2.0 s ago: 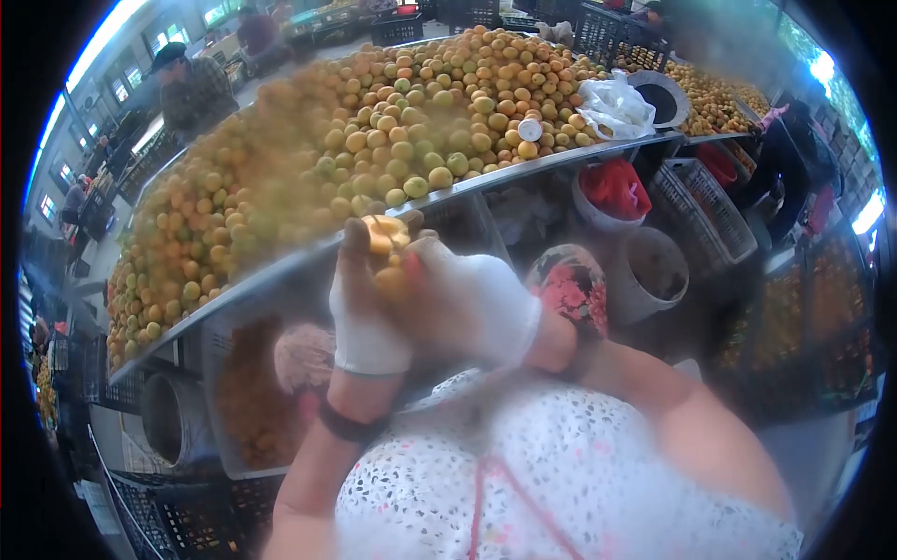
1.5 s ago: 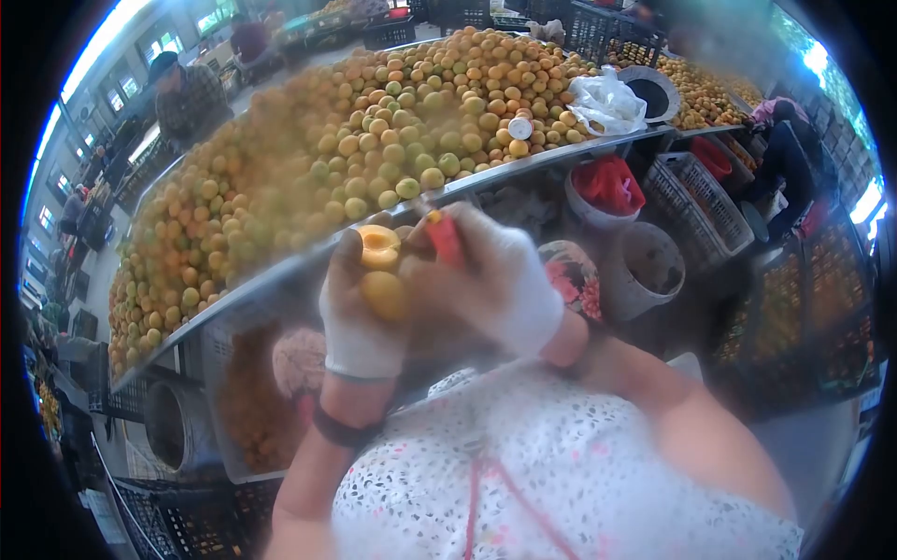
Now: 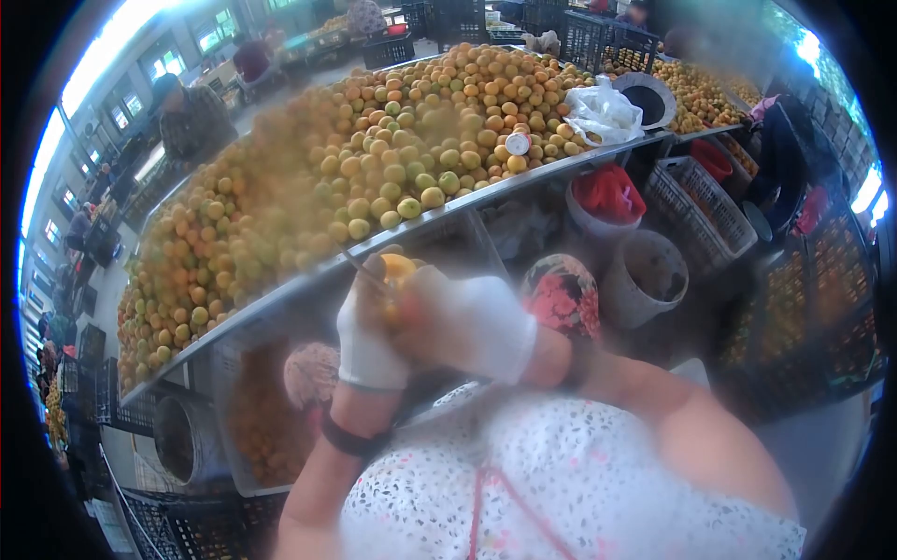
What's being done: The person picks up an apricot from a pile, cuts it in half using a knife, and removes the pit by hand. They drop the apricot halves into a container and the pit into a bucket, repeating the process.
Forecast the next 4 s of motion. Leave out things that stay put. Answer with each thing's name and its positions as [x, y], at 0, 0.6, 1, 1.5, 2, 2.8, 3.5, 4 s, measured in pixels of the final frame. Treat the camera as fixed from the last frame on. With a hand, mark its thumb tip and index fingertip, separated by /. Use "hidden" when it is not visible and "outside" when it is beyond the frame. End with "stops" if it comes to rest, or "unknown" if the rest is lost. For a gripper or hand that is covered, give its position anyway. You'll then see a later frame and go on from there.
red-handled curved knife: [388, 298] [406, 285] [418, 275] [435, 263] [431, 261] [457, 232] [462, 228] [484, 187]
yellow halved apricot: [397, 283] [400, 274] [406, 273] [415, 280] [416, 284] [430, 286] [428, 285] [407, 269]
left hand: [372, 259]/[399, 257] [374, 261]/[401, 252] [381, 259]/[407, 253] [393, 263]/[415, 255] [395, 263]/[412, 257] [400, 259]/[434, 255] [400, 253]/[426, 266] [404, 250]/[415, 231]
right hand: [401, 337]/[409, 289] [416, 311]/[423, 275] [416, 312]/[425, 273] [419, 302]/[438, 270] [420, 305]/[436, 273] [441, 266]/[460, 255] [445, 258]/[444, 256] [461, 211]/[464, 196]

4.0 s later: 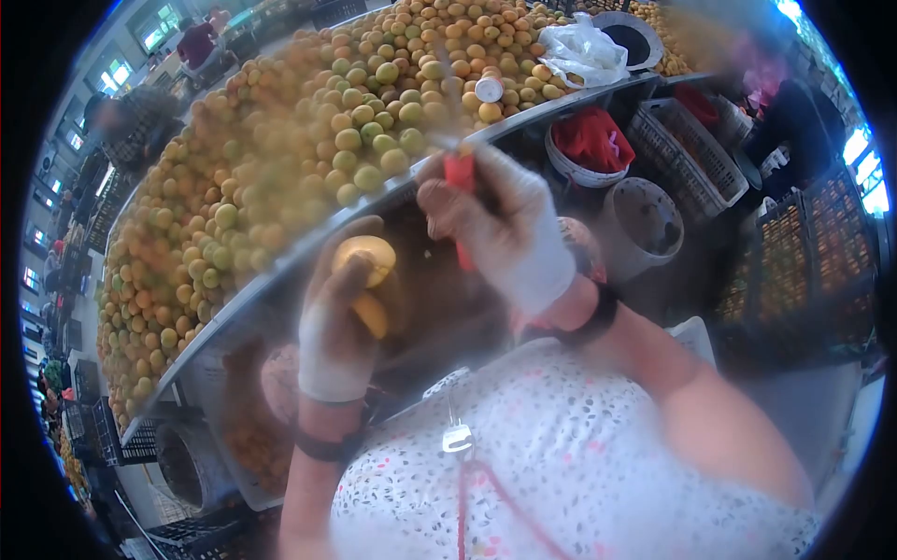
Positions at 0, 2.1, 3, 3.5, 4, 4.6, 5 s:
red-handled curved knife: [458, 158] [440, 220] [348, 281] [315, 301] [274, 332] [281, 284] [316, 281]
left hand: [357, 258]/[370, 224] [138, 383]/[142, 380] [237, 446]/[231, 448] [239, 511]/[239, 509] [338, 416]/[335, 411] [338, 351]/[339, 343] [320, 334]/[322, 325]
right hand: [428, 197]/[430, 173] [406, 201]/[423, 231] [331, 245]/[347, 265] [289, 261]/[301, 285] [255, 305]/[270, 318] [257, 299]/[270, 313] [272, 292]/[285, 308]

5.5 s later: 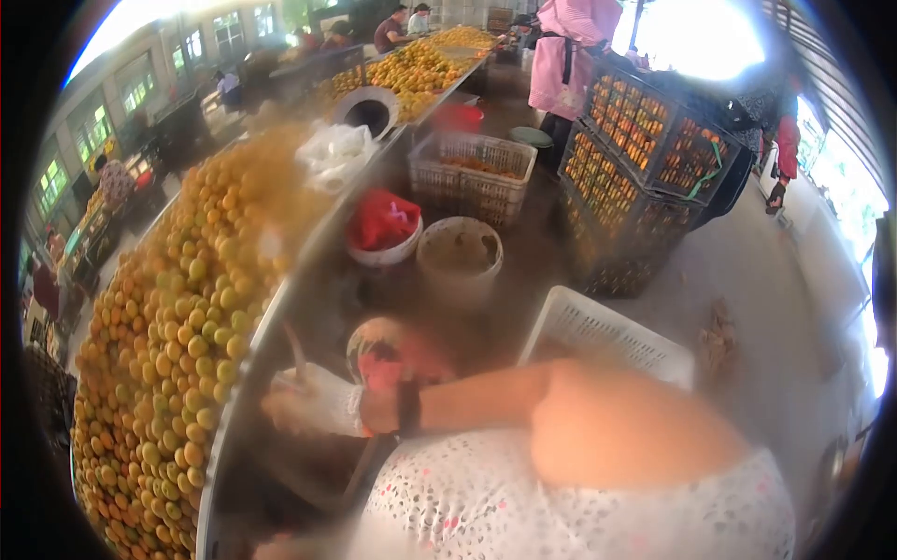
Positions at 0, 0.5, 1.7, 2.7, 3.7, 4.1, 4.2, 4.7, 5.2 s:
red-handled curved knife: [300, 375] [394, 291] hidden hidden hidden hidden hidden hidden hidden
left hand: [281, 470]/[281, 463] outside [102, 469]/[91, 464] [106, 477]/[101, 470] [105, 482]/[100, 467] [107, 472]/[103, 471] [105, 470]/[102, 469] [103, 467]/[100, 462] [93, 416]/[92, 403]
right hand: [265, 402]/[277, 412] [345, 336]/[331, 340] [287, 282]/[283, 277] [294, 279]/[281, 269] [273, 276]/[274, 279] [258, 284]/[258, 283] [251, 286]/[249, 286] [271, 285]/[266, 281] [291, 284]/[285, 275]

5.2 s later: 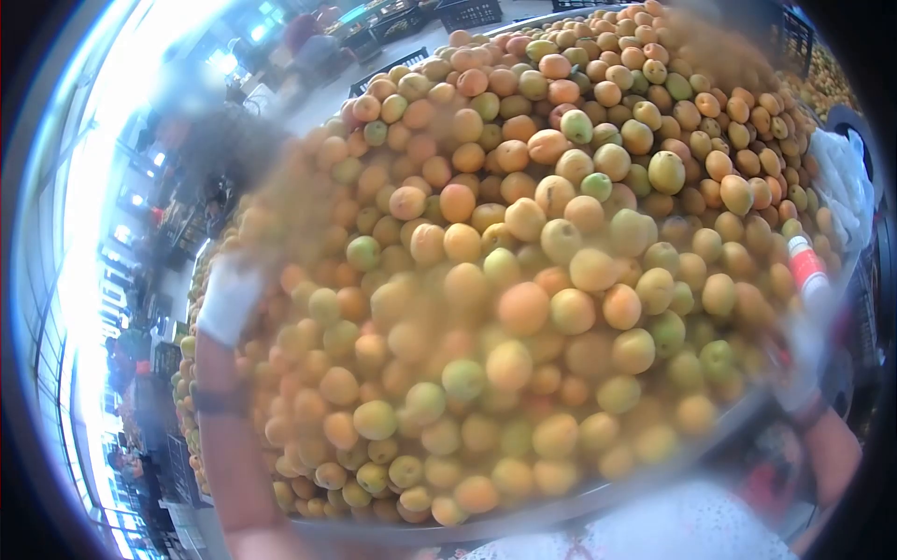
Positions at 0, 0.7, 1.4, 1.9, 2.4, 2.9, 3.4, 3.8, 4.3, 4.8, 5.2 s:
left hand: [268, 278]/[277, 252] [418, 134]/[410, 125] [375, 159]/[375, 146] [402, 195]/[396, 175] [409, 341]/[398, 297] [432, 184]/[450, 160] [453, 189]/[462, 180] [451, 200]/[454, 183] [514, 218]/[510, 188] [520, 149]/[552, 140] [522, 156]/[555, 147]
right hand: [777, 346]/[776, 320] [780, 320]/[786, 338] [778, 329]/[783, 338] [779, 340]/[784, 337] stops

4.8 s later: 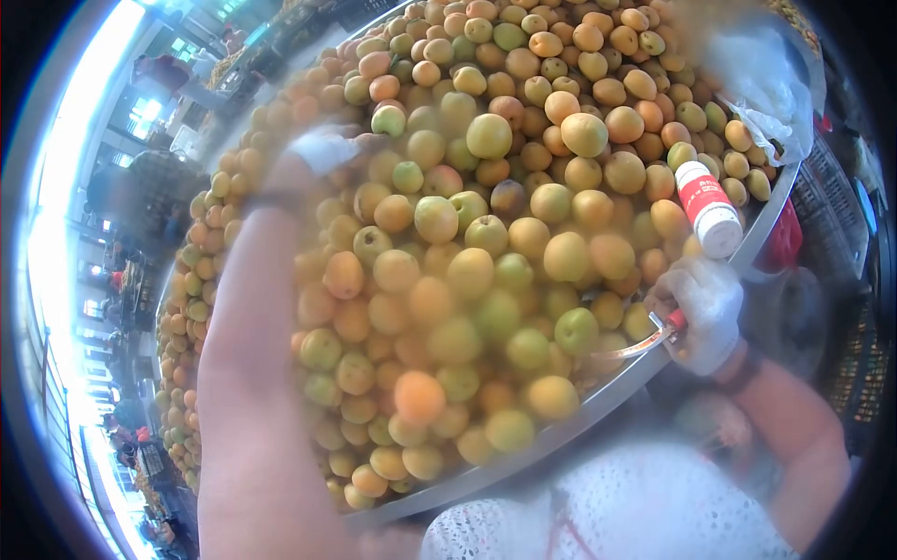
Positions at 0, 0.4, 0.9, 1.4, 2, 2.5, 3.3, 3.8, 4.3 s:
red-handled curved knife: [667, 328] [666, 326] [666, 329] [695, 349] outside outside outside outside outside
orange apricot: hidden hidden hidden [297, 355] outside outside outside outside outside
left hand: [350, 161]/[379, 141] [354, 166]/[383, 147] [313, 248]/[313, 231] [329, 368]/[277, 331] outside outside unknown
right hand: [668, 303]/[670, 294] [667, 303]/[668, 296] [664, 307]/[671, 299] [670, 344]/[676, 330] outside outside outside outside outside

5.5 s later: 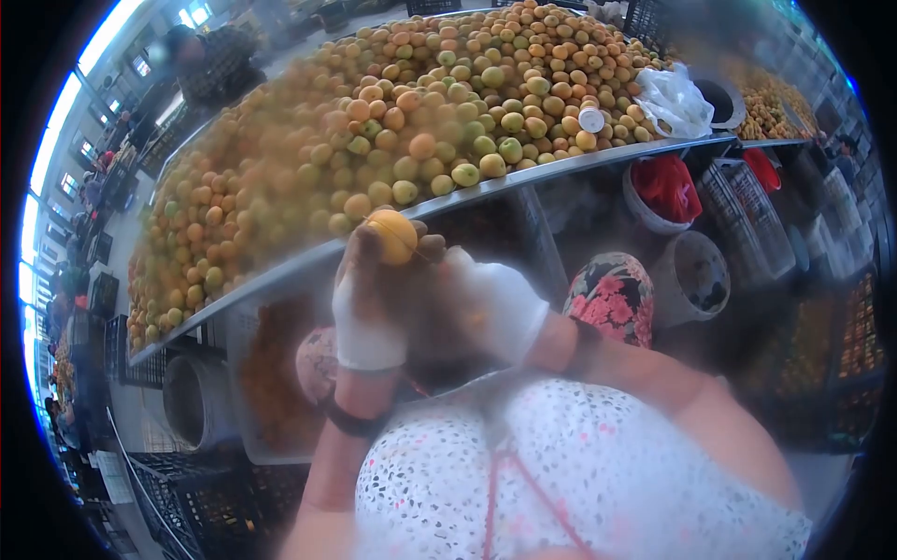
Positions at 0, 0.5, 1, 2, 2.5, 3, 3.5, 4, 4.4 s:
red-handled curved knife: [425, 262] [417, 254] [449, 243] [472, 213] [446, 217] [502, 173] [461, 214] [459, 219] [432, 272]
orange apricot: [391, 237] [396, 233] [400, 221] [411, 238] [429, 272] [442, 245] [447, 275] [442, 280] [441, 306]
left hand: [367, 231]/[402, 215] [359, 223]/[402, 214] [385, 232]/[400, 205] [400, 241]/[413, 220] [390, 270]/[443, 228] [387, 241]/[439, 237] [450, 290]/[453, 262] [416, 245]/[444, 247] [417, 266]/[445, 275]
right hand: [433, 290]/[444, 276] [432, 280]/[445, 267] [446, 270]/[446, 268] [458, 237]/[461, 235] [438, 246]/[437, 246] [469, 201]/[459, 202] [453, 230]/[443, 250] [450, 241]/[454, 239] [442, 301]/[435, 263]

